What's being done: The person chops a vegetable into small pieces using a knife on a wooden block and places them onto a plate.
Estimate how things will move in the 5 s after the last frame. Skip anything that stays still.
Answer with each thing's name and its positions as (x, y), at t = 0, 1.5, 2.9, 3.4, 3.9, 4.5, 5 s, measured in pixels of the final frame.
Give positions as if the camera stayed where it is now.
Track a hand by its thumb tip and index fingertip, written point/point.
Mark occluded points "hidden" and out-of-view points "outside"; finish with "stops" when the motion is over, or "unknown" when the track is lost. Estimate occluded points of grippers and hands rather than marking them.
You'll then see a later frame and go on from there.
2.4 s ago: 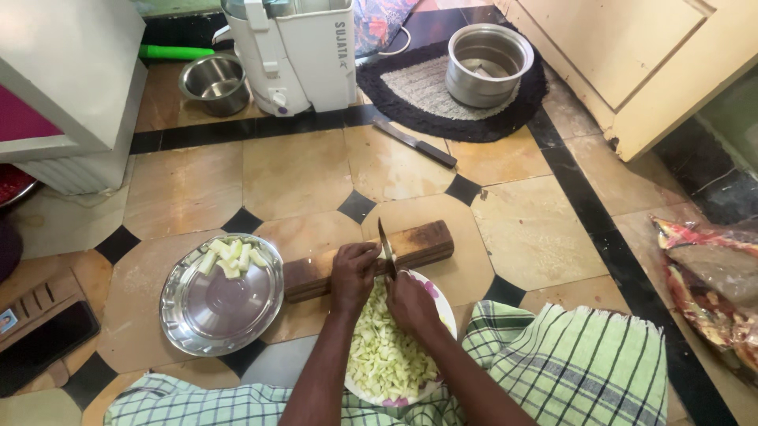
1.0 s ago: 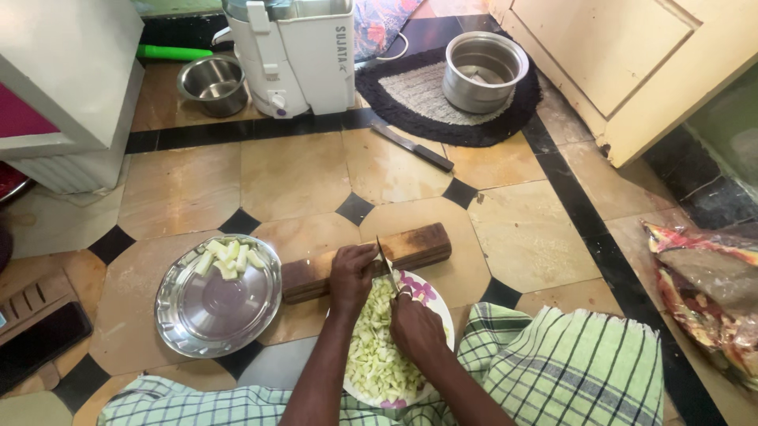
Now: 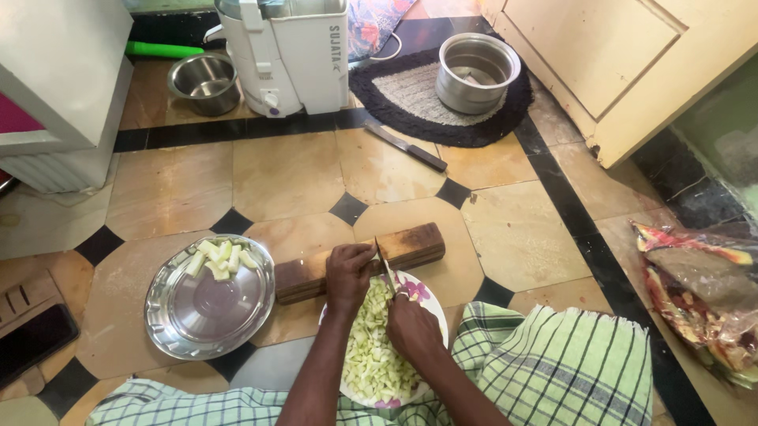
right hand: (390, 304)/(402, 306) (389, 296)/(402, 301) (391, 303)/(402, 300) (388, 298)/(400, 303) (388, 293)/(400, 288) (390, 305)/(402, 309) (387, 302)/(399, 304)

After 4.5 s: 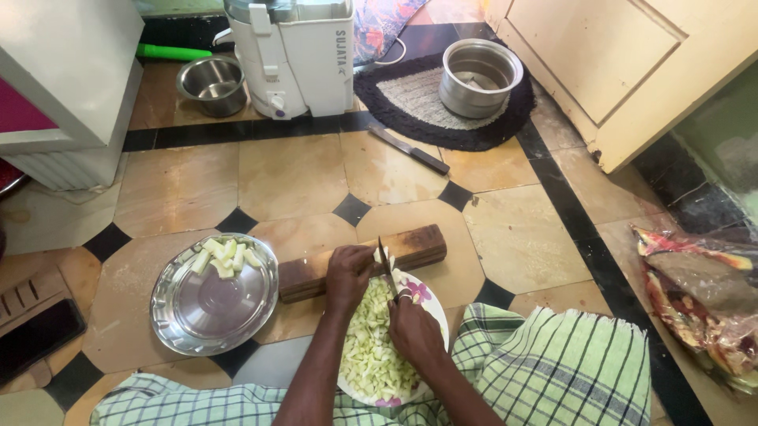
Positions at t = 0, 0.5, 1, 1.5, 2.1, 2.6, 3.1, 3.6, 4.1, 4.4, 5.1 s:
knife with yellow and black handle: (390, 273) (385, 271) (389, 267) (388, 274) (385, 280) (382, 265) (384, 270) (402, 269) (428, 322) (428, 325) (461, 296)
left hand: (374, 265)/(373, 249) (372, 261)/(373, 249) (373, 262)/(372, 248) (371, 261)/(371, 250) (370, 259)/(372, 248) (371, 259)/(372, 251) (370, 260)/(367, 258) (373, 266)/(369, 253) (380, 310)/(381, 295) (404, 337)/(416, 314) (398, 277)/(391, 251)
right hand: (390, 304)/(402, 308) (387, 301)/(399, 303) (389, 296)/(399, 303) (388, 305)/(400, 308) (386, 311)/(398, 316) (384, 297)/(391, 294) (384, 293)/(395, 303) (406, 298)/(414, 299) (428, 330)/(433, 334) (426, 336)/(430, 322) (456, 298)/(460, 290)

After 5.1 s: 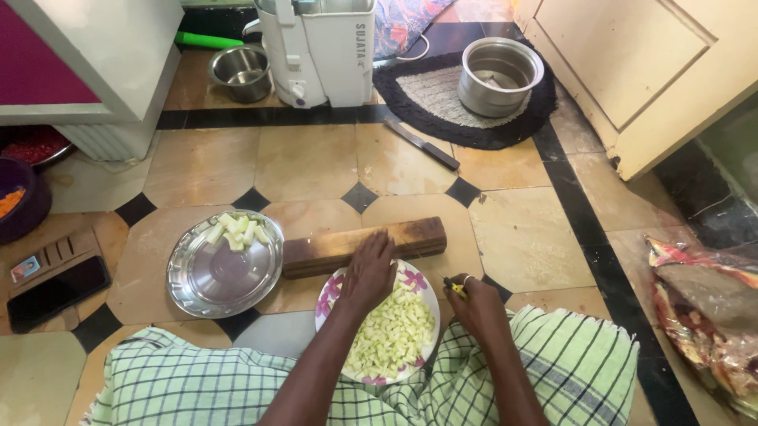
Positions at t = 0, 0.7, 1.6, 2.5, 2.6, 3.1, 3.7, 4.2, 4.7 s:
knife with yellow and black handle: (454, 288) (450, 296) (439, 289) (431, 251) (424, 255) (424, 256) (388, 249) (383, 243) (380, 253)
pale green vegetable chunk: hidden hidden (219, 247) (380, 233) (384, 233) (376, 246) (377, 238) (374, 238) (370, 234)
left hand: (393, 264)/(389, 239) (291, 304)/(290, 292) (220, 254)/(212, 244) (375, 236)/(379, 230) (373, 239)/(380, 235) (370, 240)/(362, 239) (374, 234)/(368, 232) stops
right hand: (447, 289)/(454, 282) (450, 303)/(450, 292) (433, 293)/(434, 279) (436, 283)/(446, 276) (429, 285)/(439, 282) (425, 280)/(432, 282) (389, 275)/(398, 283) (383, 266)/(392, 274) (383, 284)/(383, 281)

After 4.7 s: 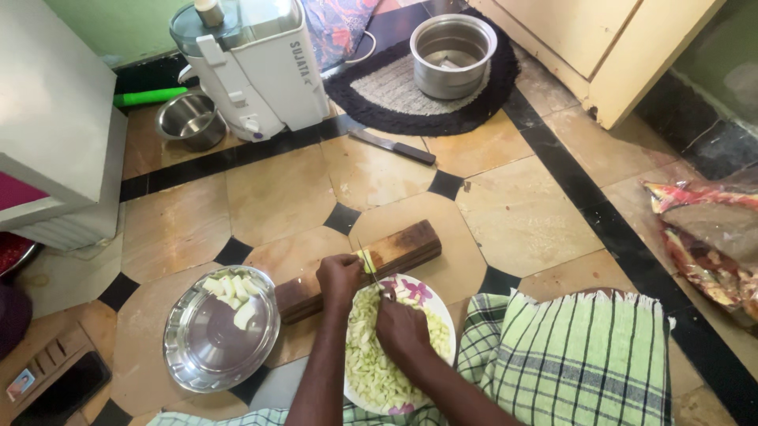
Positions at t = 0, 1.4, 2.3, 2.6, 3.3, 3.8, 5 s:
left hand: (361, 259)/(357, 258) (357, 277)/(366, 266) stops
right hand: (385, 310)/(385, 306) (393, 314)/(402, 302) (380, 299)/(391, 299) (387, 314)/(395, 310) (385, 314)/(394, 307) (382, 305)/(391, 304) (381, 317)/(392, 312)

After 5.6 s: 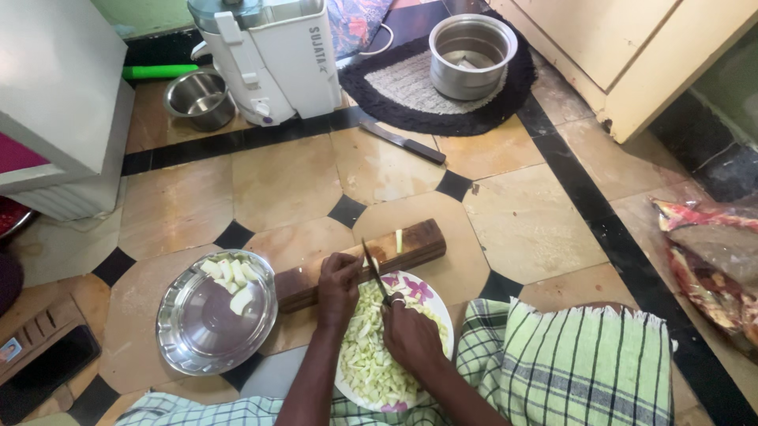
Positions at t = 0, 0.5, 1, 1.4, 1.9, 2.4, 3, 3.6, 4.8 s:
right hand: (385, 310)/(395, 310) (378, 300)/(389, 307) (382, 313)/(392, 307) (377, 300)/(390, 308) (379, 305)/(391, 293) (380, 312)/(392, 308) (383, 312)/(393, 309) (376, 299)/(388, 304) (381, 312)/(392, 313)

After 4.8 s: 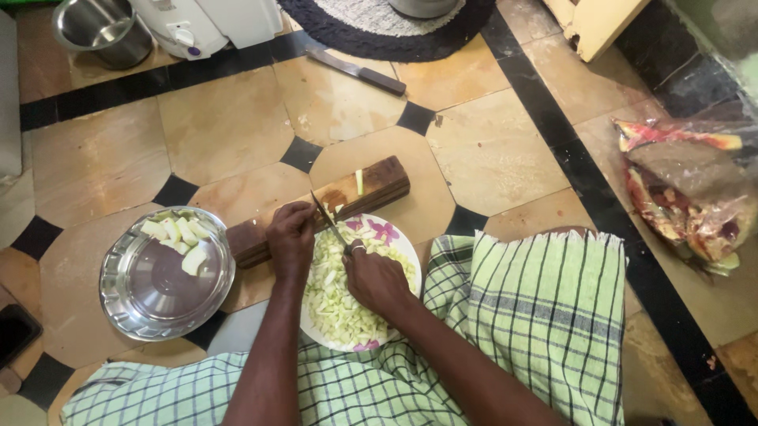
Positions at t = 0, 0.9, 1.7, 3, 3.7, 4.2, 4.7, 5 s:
knife with yellow and black handle: (333, 227) (368, 229) (361, 224) (383, 200) (359, 219) (357, 213) stops
thin pale green vegetable slice: (359, 182) (359, 182) (359, 182) (349, 199) (343, 205) stops
left hand: (311, 214)/(313, 207) (320, 220)/(315, 199) (353, 244)/(350, 223) (348, 202)/(351, 198) (340, 211)/(344, 204) (332, 217)/(343, 199) stops
right hand: (345, 259)/(358, 260) (388, 258)/(401, 248) (380, 248)/(392, 235) (389, 230)/(397, 231) (368, 250)/(381, 253) (364, 247)/(377, 246) stops

